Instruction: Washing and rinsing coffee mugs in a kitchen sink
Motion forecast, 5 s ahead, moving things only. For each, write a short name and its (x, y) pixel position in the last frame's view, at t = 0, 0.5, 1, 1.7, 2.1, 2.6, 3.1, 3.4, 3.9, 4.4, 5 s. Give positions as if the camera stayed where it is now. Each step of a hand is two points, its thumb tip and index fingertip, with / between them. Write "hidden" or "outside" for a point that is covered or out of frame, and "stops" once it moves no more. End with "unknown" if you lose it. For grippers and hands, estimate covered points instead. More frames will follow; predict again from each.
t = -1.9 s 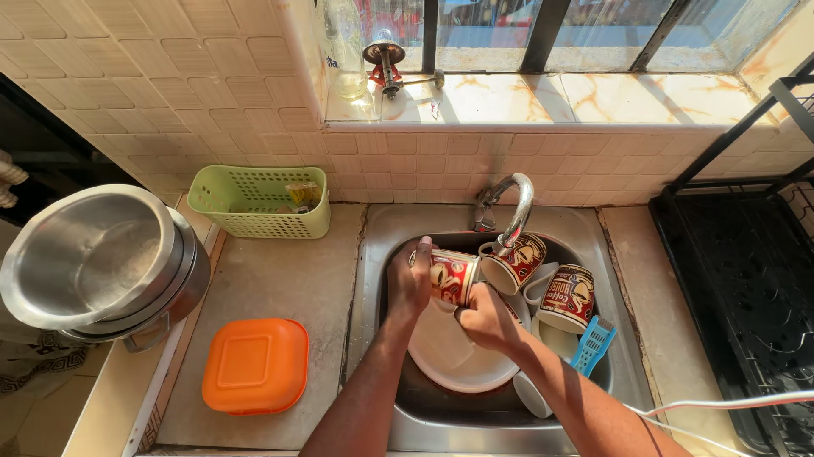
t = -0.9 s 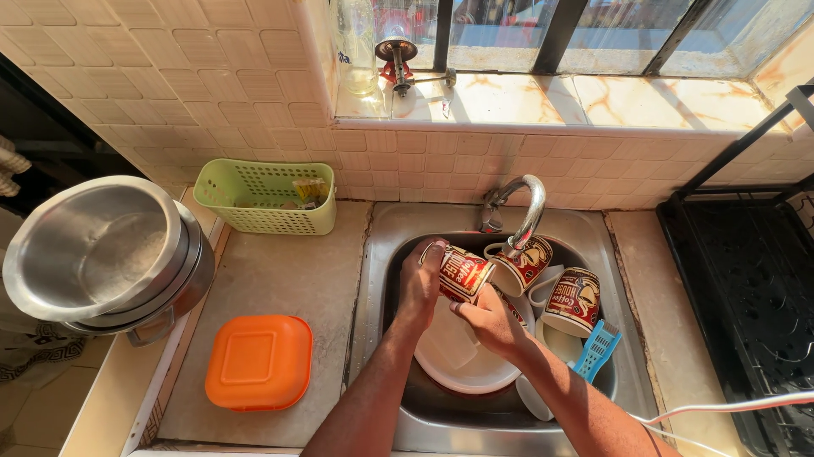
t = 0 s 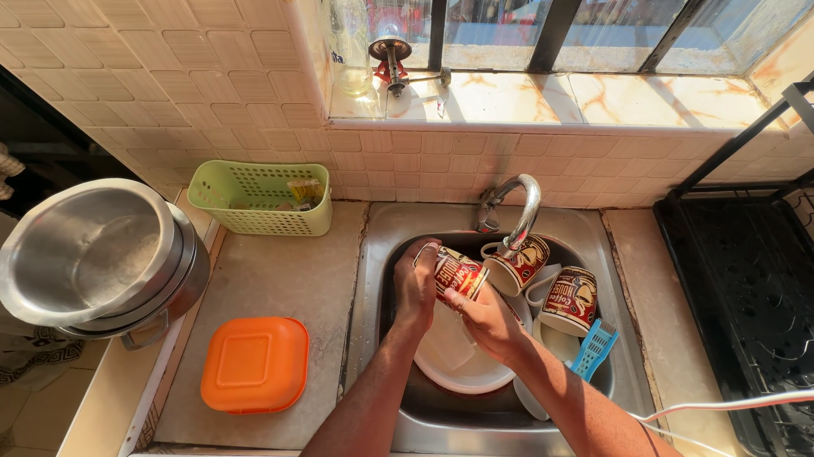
left hand: (436, 245)/(445, 241) (444, 250)/(453, 248) (431, 250)/(442, 247) (439, 246)/(454, 256) (437, 241)/(449, 261) (452, 247)/(449, 247) (442, 242)/(448, 251) (441, 244)/(445, 258) (431, 255)/(447, 249) (431, 252)/(441, 251) (432, 267)/(440, 242)
right hand: (436, 285)/(434, 259) (450, 275)/(435, 270) (447, 279)/(443, 265) (427, 290)/(430, 292) (440, 310)/(426, 301) (437, 304)/(428, 300) (452, 310)/(457, 302) (452, 282)/(441, 267) (444, 309)/(446, 304) (445, 304)/(457, 317) (457, 309)/(443, 287)

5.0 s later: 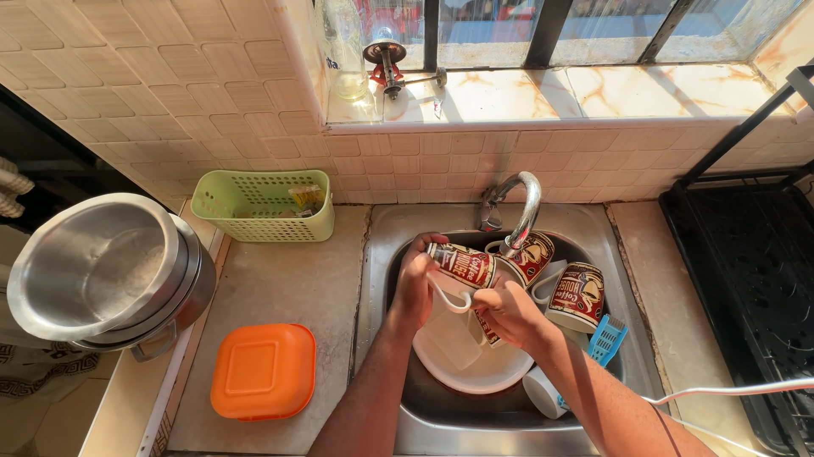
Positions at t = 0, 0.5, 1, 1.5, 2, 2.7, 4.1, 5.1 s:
red and cream coffee mug: (463, 269) (455, 276) (456, 273) (453, 289) (450, 287) (455, 279) stops
left hand: (436, 267)/(442, 242) (435, 248)/(442, 243) (437, 242)/(447, 248) (442, 250)/(449, 264) (442, 243)/(444, 261) (447, 239)/(449, 247) (453, 246)/(444, 253) (453, 247)/(443, 255)
right hand: (462, 309)/(447, 287) (451, 312)/(437, 310) (441, 288)/(439, 282) (440, 316)/(439, 304) (446, 316)/(442, 313) (432, 303)/(450, 300) (436, 289)/(431, 268) (440, 300)/(436, 280)

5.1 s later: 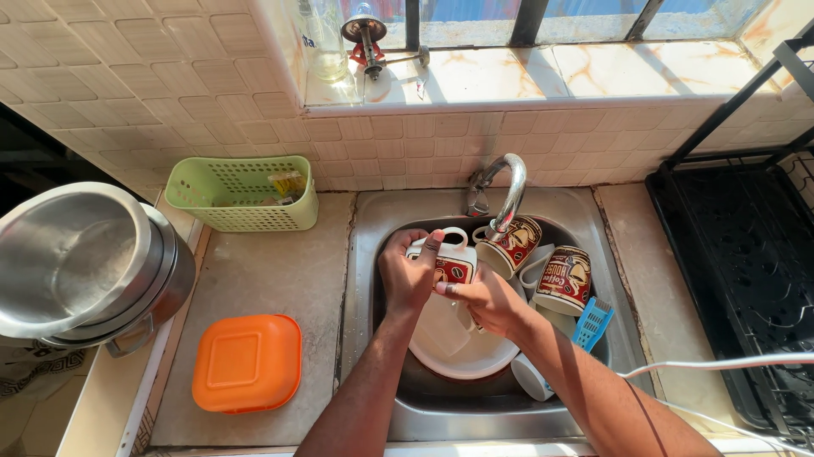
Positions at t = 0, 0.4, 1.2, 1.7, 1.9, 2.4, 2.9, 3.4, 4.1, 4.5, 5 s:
left hand: (440, 234)/(430, 242) (437, 234)/(429, 243) (437, 230)/(432, 237) (429, 235)/(431, 227) (422, 228)/(436, 247) (423, 230)/(433, 245) (421, 243)/(440, 238) (423, 241)/(439, 236) (431, 242)/(443, 240) stops
right hand: (428, 288)/(423, 268) (427, 288)/(422, 269) (433, 290)/(444, 299) (446, 302)/(435, 267) (439, 283)/(443, 282) (447, 297)/(445, 295) (439, 300)/(426, 269) (429, 293)/(423, 266) (425, 288)/(421, 268) (423, 290)/(427, 271) (420, 289)/(424, 294)

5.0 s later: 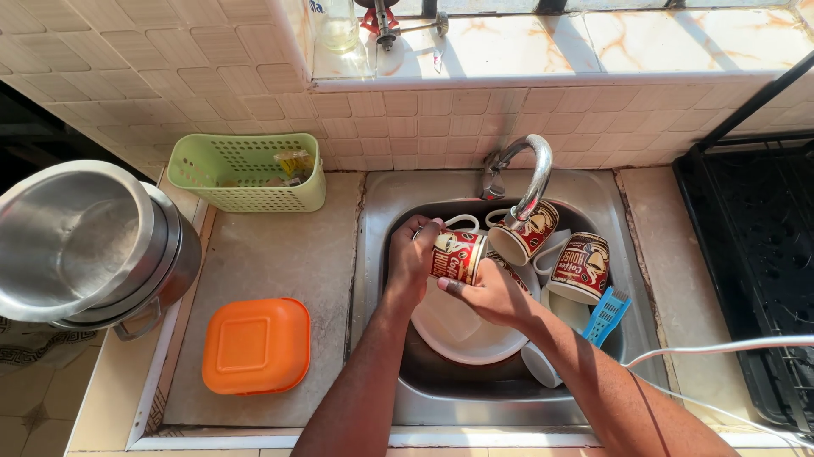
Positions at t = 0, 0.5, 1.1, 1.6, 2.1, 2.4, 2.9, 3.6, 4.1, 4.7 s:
red and cream coffee mug: (455, 255) (454, 260) (452, 248) (460, 247) (465, 241) (459, 241) (463, 249) (454, 261) (454, 253) (448, 240)
left hand: (444, 220)/(448, 229) (438, 218)/(443, 227) (426, 205)/(433, 215) (449, 218)/(445, 212) (467, 224)/(453, 206) (446, 211)/(446, 218) (449, 221)/(454, 218) (465, 229)/(456, 234) (453, 215)/(446, 234) (416, 205)/(434, 225)
right hand: (433, 275)/(436, 279) (428, 285)/(443, 283) (435, 262)/(444, 257) (443, 278)/(424, 263) (478, 273)/(473, 268) (455, 274)/(458, 281) (452, 277)/(447, 259) (432, 293)/(454, 292) (452, 265)/(447, 263) (483, 231)/(467, 218)

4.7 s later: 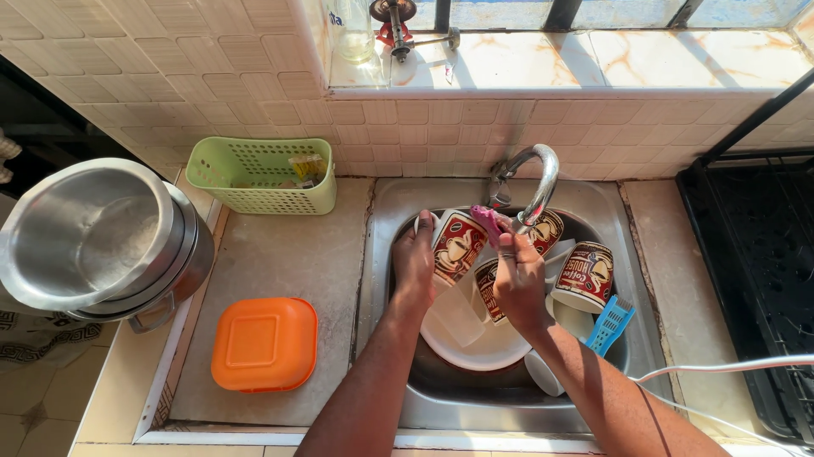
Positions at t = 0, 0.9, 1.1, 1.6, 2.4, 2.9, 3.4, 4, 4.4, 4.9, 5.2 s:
red and cream coffee mug: (455, 246) (464, 243) (468, 244) (479, 263) (470, 250) (476, 257) (478, 258) (463, 250) (480, 254) stops
pink scrubbing cloth: (488, 223) (463, 242) (468, 244) (485, 246) (482, 247) (494, 238) (500, 239) (481, 248) (498, 246) (497, 261) (490, 253)
left hand: (425, 211)/(442, 231) (429, 220)/(448, 219) (452, 216)/(476, 216) (487, 225)/(492, 215) (473, 234)/(463, 222) (468, 237)/(465, 228) (472, 243)/(466, 226) (451, 236)/(441, 224) (475, 237)/(469, 221) (467, 228)/(475, 225) (450, 224)/(460, 225)
right hand: (490, 237)/(474, 225) (467, 261)/(453, 260) (468, 262)/(460, 250) (498, 230)/(483, 216) (481, 257)/(477, 214) (489, 249)/(498, 220) (488, 257)/(489, 240) (484, 250)/(488, 211) (496, 253)/(487, 232) (498, 256)/(494, 245) (493, 251)/(494, 226)

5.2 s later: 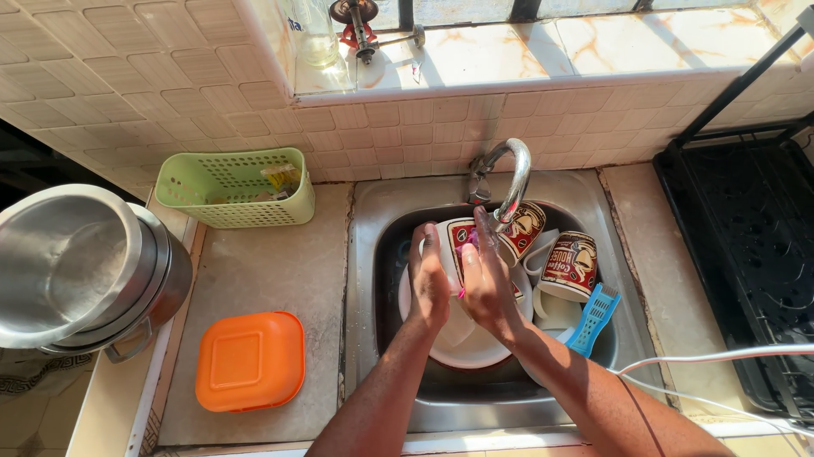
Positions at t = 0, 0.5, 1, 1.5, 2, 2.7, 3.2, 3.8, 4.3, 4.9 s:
pink scrubbing cloth: (471, 250) (486, 251) (474, 268) (482, 263) (469, 260) (465, 264) (475, 266) (473, 265) (488, 254) (493, 247)
left hand: (427, 225)/(438, 225) (436, 231)/(445, 226) (415, 233)/(425, 230) (423, 241)/(430, 246) (446, 222)/(445, 218) (438, 226)/(441, 223) (442, 230)/(456, 231) (446, 224)/(454, 224) (444, 227)/(469, 237) (417, 226)/(450, 226)
right hand: (474, 248)/(473, 223) (484, 237)/(476, 216) (479, 236)/(478, 214) (468, 205)/(454, 225) (473, 236)/(473, 215) (468, 251)/(473, 216) (485, 216)/(468, 226) (475, 250)/(476, 236) (497, 225)/(470, 224) (506, 221)/(508, 213)

